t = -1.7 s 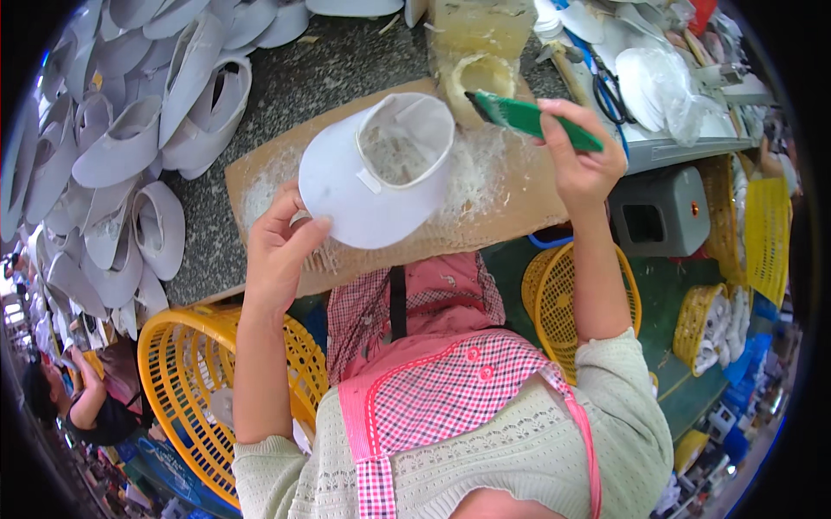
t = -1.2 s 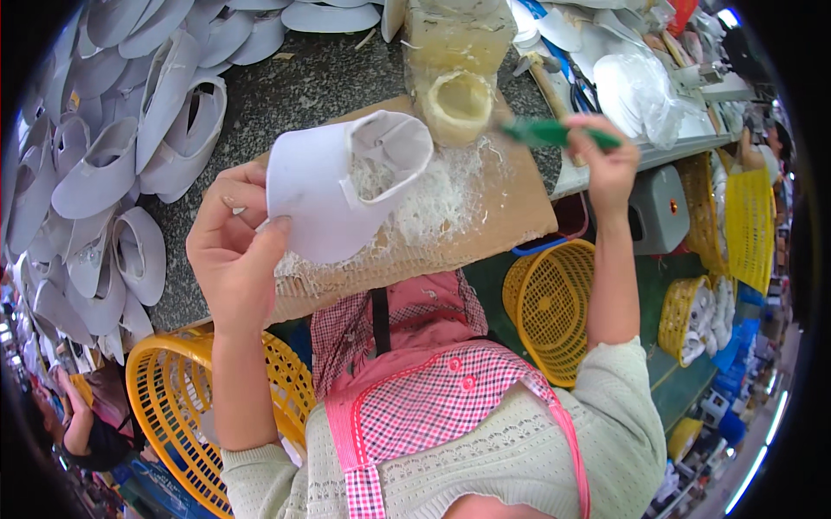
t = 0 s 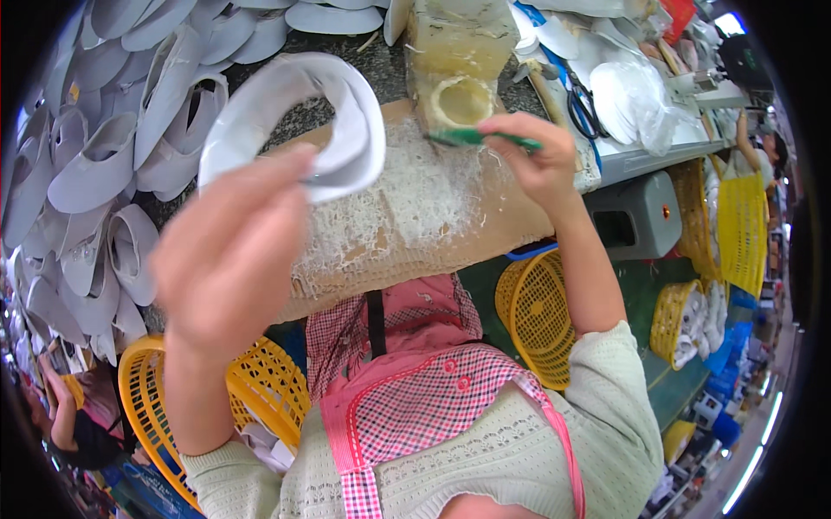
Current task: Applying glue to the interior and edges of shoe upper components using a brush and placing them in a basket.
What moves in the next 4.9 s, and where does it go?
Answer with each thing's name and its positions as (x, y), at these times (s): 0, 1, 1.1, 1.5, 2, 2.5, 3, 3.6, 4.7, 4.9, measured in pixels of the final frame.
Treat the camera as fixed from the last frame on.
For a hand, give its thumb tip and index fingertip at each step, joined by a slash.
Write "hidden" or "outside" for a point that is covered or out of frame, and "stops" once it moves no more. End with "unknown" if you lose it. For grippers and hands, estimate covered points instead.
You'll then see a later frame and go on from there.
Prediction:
green glue brush: (480, 138) (408, 163) (406, 160) (356, 231) (362, 245) (336, 238) (430, 202) (466, 226) (487, 172) (487, 170)
white shoe upper: (296, 127) (362, 194) (366, 197) (339, 219) (337, 225) (330, 225) (328, 211) hidden hidden hidden
left hand: (255, 197)/(274, 184) (372, 311)/(369, 299) (368, 318)/(368, 303) (333, 307)/(337, 282) (331, 307)/(333, 290) (327, 308)/(331, 290) (313, 280)/(316, 270) unknown
right hand: (493, 140)/(488, 126) (410, 163)/(406, 158) (413, 149)/(412, 143) (371, 231)/(359, 221) (388, 246)/(370, 248) (370, 244)/(350, 244) (447, 190)/(434, 182) (487, 202)/(480, 195) (514, 150)/(501, 141) (516, 147)/(499, 140)

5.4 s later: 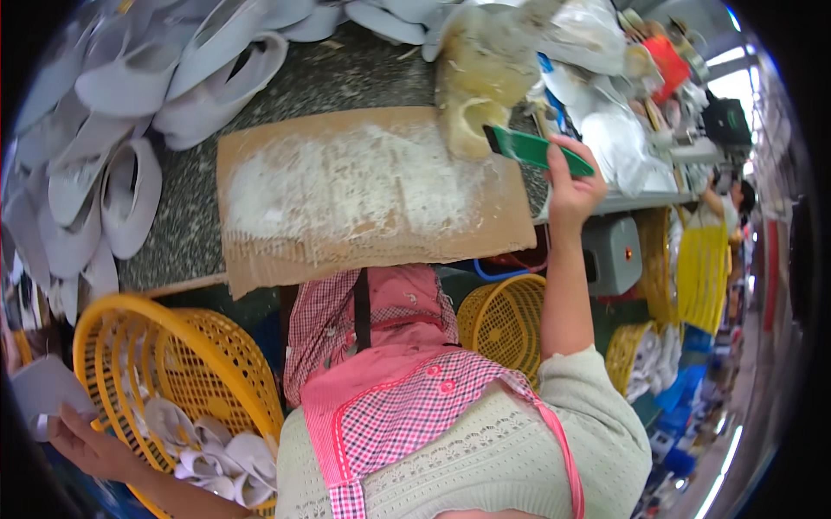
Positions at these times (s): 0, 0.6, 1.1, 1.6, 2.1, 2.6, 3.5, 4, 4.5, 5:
green glue brush: (536, 149) (507, 181) (400, 141) (528, 134) (474, 139) (408, 195) (517, 168) (489, 198) (497, 143) (482, 154)
white shoe upper: (49, 393) (365, 190) (366, 184) (357, 94) (373, 151) (323, 144) (389, 156) (416, 166) (421, 156) (413, 158)
left hand: (68, 398)/(60, 389) (329, 252)/(330, 236) (353, 262)/(331, 235) (330, 161)/(328, 144) (317, 119)/(350, 148) (252, 128)/(312, 141) (386, 161)/(387, 143) (321, 93)/(395, 135) (317, 86)/(397, 122) (304, 97)/(385, 127)
right hand: (553, 148)/(554, 138) (521, 181)/(519, 167) (409, 147)/(398, 136) (536, 131)/(533, 120) (504, 144)/(500, 128) (424, 202)/(417, 188) (543, 173)/(541, 158) (498, 185)/(494, 178) (508, 155)/(514, 138) (500, 170)/(498, 158)

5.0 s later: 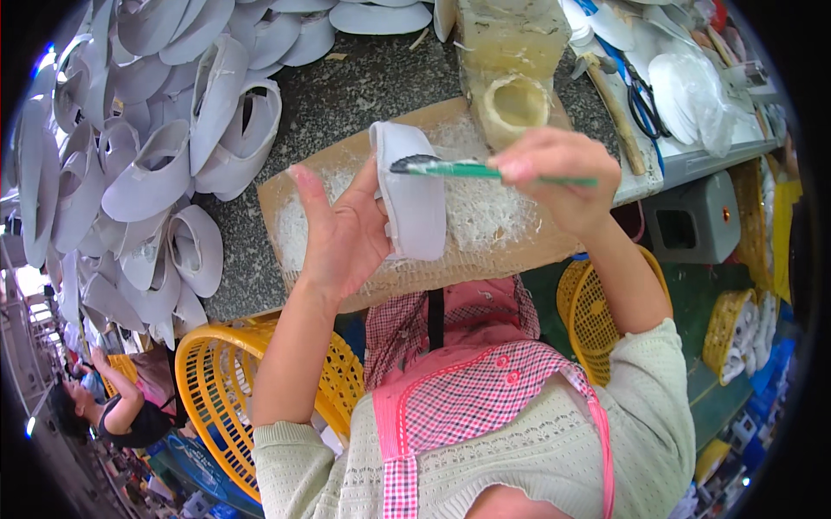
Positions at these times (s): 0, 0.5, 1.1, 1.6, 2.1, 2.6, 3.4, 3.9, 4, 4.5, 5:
green glue brush: (487, 170) (492, 249) (440, 265) (434, 285) (545, 209) (507, 188) (588, 169) (577, 183) (527, 191) (469, 154) (568, 165)
white shoe upper: (410, 192) (431, 180) (422, 185) (394, 218) (422, 191) (427, 199) (361, 184) (373, 178) (370, 166) (389, 165) (363, 143)
left hand: (278, 170)/(395, 145) (363, 115)/(438, 135) (349, 208)/(351, 204) (344, 272)/(339, 272) (390, 235)/(411, 181) (380, 229)/(388, 204) (288, 209)/(290, 193) (323, 186)/(330, 169) (327, 163)/(336, 146) (357, 161)/(361, 143) (402, 252)/(407, 227)
right hand: (515, 183)/(507, 171) (504, 263)/(501, 250) (457, 273)/(448, 261) (473, 281)/(464, 275) (555, 209)/(553, 194) (509, 181)/(500, 166) (599, 167)/(596, 154) (596, 175)/(590, 161) (544, 187)/(535, 174) (465, 170)/(451, 161) (609, 149)/(598, 131)

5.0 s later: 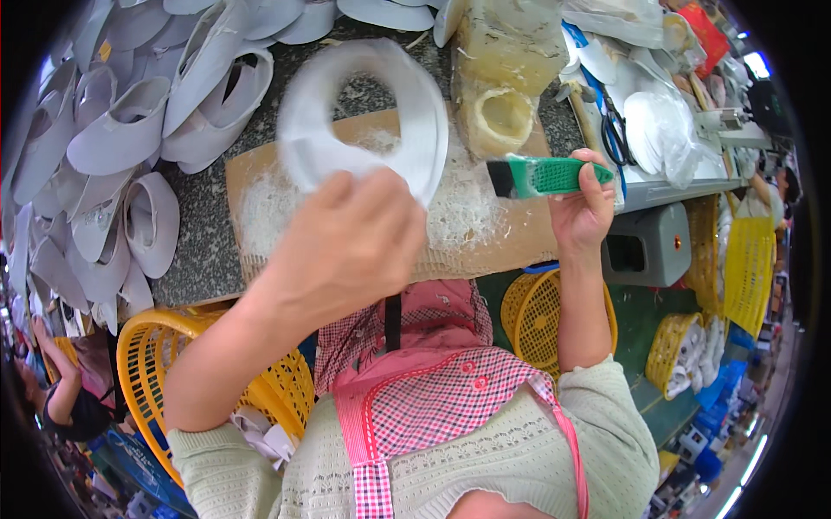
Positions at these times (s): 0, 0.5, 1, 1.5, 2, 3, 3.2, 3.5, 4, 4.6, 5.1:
green glue brush: (548, 176) (441, 208) (395, 210) (372, 216) (355, 200) (422, 211) (498, 225) (491, 237) (492, 225) (526, 187) (476, 203)
white shoe upper: (364, 123) (381, 183) (373, 200) (376, 201) (369, 205) (372, 198) (378, 175) (172, 67) hidden hidden hidden
left hand: (385, 238)/(393, 213) (397, 295)/(405, 266) (361, 290)/(370, 271) (362, 284)/(366, 270) (362, 295)/(369, 273) (353, 279)/(364, 260) (343, 243)/(351, 229) (105, 49)/(112, 42) unknown
right hand: (588, 167)/(580, 150) (448, 198)/(445, 191) (407, 209)/(399, 194) (401, 222)/(383, 218) (384, 216)/(368, 217) (441, 213)/(431, 207) (516, 196)/(511, 181) (508, 215)/(500, 208) (511, 202)/(505, 198) (548, 185)/(539, 180) (507, 183)/(494, 171)

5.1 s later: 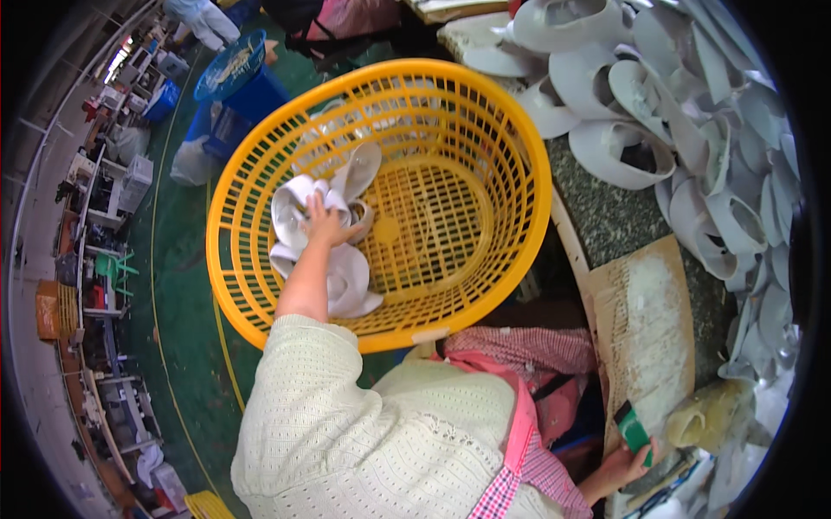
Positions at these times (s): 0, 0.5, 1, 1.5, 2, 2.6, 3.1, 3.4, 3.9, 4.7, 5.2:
green glue brush: (634, 432) (635, 439) (633, 436) (630, 440) (635, 443) (629, 437) (628, 437) (629, 437) (626, 438) (673, 474) (681, 461)
white shoe upper: (286, 262) (286, 262) (286, 262) (286, 262) (286, 262) (286, 262) (286, 262) (369, 264) (361, 287) (666, 277) (694, 403)
bunch of white shoe uppers: (303, 210) (302, 212) (313, 205) (448, 214) (431, 243) (431, 243) (431, 243) (431, 243) (431, 243) hidden hidden
white shoe upper: (344, 279) (344, 279) (344, 279) (344, 279) (356, 237) (473, 197) (463, 222) (463, 222) (463, 222) hidden hidden
left hand: (359, 228)/(335, 208) (305, 172)/(282, 167) (339, 208)/(346, 196) (416, 195)/(412, 183) (349, 248)/(326, 233) (442, 230)/(454, 216) (408, 167)/(405, 165) (347, 252)/(337, 236) (352, 266)/(338, 258) (656, 169)/(641, 160) (632, 356)/(656, 337)
right hand: (651, 449)/(655, 438) (651, 454)/(655, 444) (650, 451)/(655, 442) (646, 456)/(651, 447) (648, 460)/(653, 449) (641, 455)/(647, 446) (640, 455)/(646, 446) (640, 456)/(647, 447) (638, 454)/(645, 445) (676, 491)/(681, 480) (683, 480)/(686, 474)

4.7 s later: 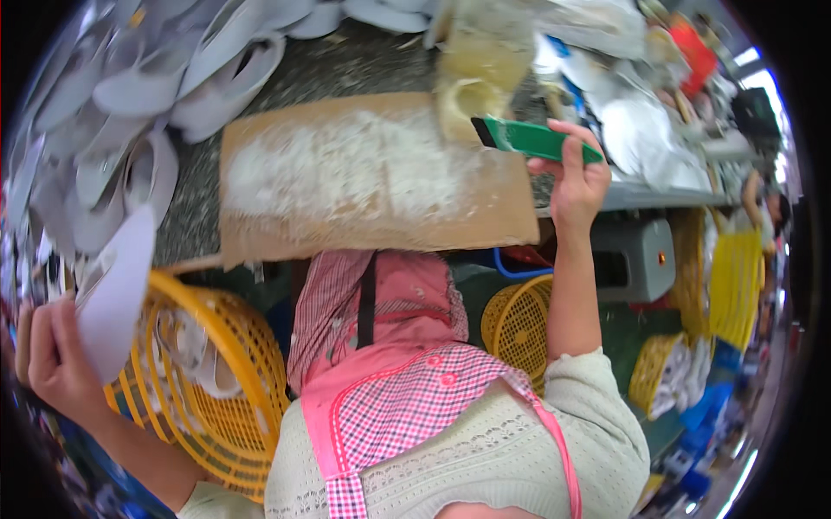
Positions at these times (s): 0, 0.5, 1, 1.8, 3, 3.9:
green glue brush: (535, 140) (516, 126) (419, 123) (532, 142) (385, 77) (406, 190)
white shoe upper: (114, 296) (335, 156) (341, 152) (354, 129) (293, 93) (317, 117)
left hand: (62, 296)/(65, 302) (304, 224)/(286, 188) (331, 218)/(325, 201) (321, 205)/(320, 185) (221, 123)/(308, 130) (245, 106)/(322, 127)
right hand: (568, 137)/(554, 124) (551, 124)/(546, 116) (433, 126)/(426, 116) (541, 139)/(535, 131) (409, 75)/(396, 60) (422, 194)/(416, 183)

